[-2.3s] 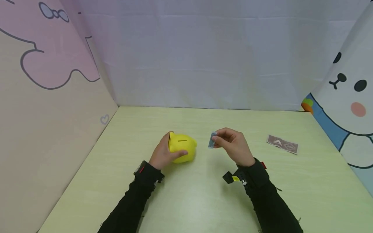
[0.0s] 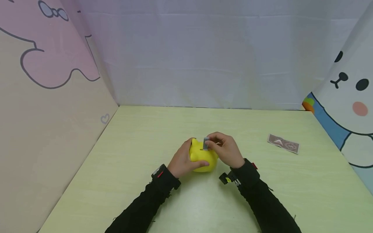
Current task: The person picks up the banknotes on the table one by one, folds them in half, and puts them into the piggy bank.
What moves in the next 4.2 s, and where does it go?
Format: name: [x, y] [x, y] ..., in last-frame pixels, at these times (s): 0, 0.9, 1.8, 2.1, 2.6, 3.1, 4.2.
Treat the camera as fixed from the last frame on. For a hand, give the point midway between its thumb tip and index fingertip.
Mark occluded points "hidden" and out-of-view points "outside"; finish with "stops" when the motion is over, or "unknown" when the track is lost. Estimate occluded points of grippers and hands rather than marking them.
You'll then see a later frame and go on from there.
right hand: [205, 141] [204, 146] [204, 149] [206, 147] [205, 148] [205, 149] [205, 151]

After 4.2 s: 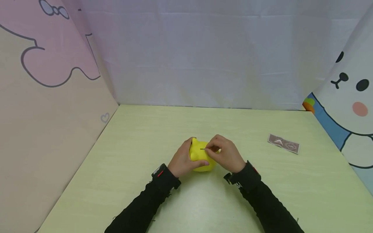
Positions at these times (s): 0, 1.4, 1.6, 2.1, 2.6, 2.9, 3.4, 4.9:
right hand: [205, 151] [205, 151] [204, 151] [209, 144] [239, 124] [261, 120] [288, 122] [299, 144]

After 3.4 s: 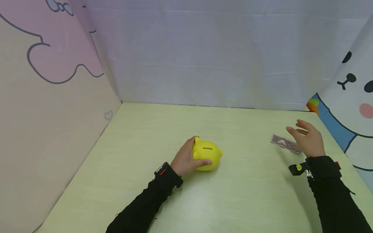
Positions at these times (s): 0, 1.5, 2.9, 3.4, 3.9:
right hand: [293, 123] [303, 146] unknown

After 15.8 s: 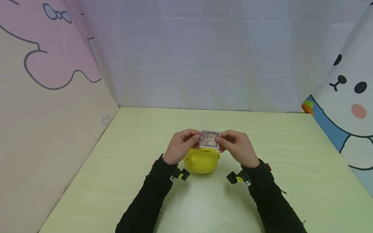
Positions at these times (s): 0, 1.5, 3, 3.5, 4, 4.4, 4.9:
left hand: [200, 136] [207, 140] [208, 143] stops

